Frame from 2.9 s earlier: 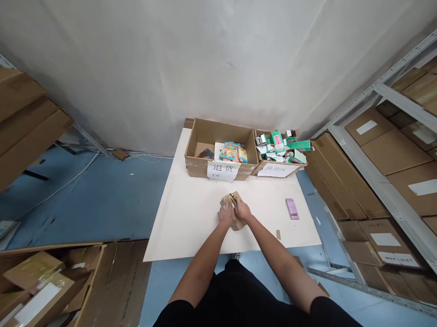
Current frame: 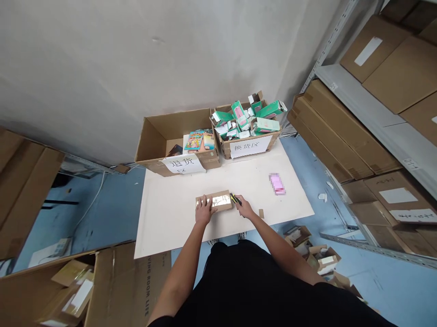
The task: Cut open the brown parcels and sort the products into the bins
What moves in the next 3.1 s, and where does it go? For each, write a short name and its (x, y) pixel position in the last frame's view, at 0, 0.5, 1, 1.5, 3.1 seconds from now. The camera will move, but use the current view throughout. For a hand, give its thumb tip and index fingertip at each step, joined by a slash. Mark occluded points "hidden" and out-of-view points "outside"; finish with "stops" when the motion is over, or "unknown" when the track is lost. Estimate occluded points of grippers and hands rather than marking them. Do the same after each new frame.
yellow and black utility knife: (236, 200) (237, 202) (239, 204) (237, 204) (238, 188)
right hand: (237, 203)/(234, 196) (236, 205)/(234, 199) (238, 207)/(237, 201) (238, 207)/(235, 202) (236, 187)/(236, 182)

